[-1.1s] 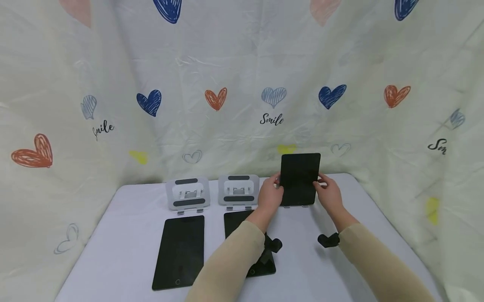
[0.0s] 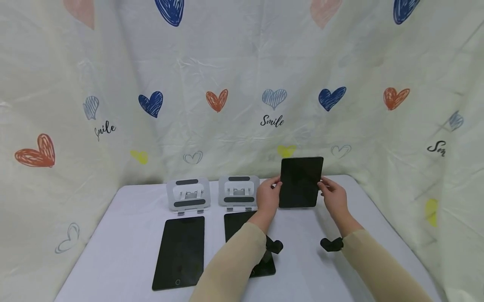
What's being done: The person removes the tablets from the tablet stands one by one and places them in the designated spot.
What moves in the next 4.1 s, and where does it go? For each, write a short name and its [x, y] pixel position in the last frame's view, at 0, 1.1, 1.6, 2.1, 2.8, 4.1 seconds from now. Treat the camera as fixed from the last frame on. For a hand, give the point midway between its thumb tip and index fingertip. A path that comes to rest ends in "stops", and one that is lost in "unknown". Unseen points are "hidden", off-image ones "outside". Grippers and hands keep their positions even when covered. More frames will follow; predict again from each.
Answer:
black tablet: [300, 182] [301, 197] [306, 210] [310, 222] [312, 228] [315, 240]
left hand: [289, 180] [287, 188] [291, 200] [294, 212] [296, 222] [297, 237]
right hand: [327, 180] [327, 190] [329, 203] [334, 214] [337, 218] [338, 230]

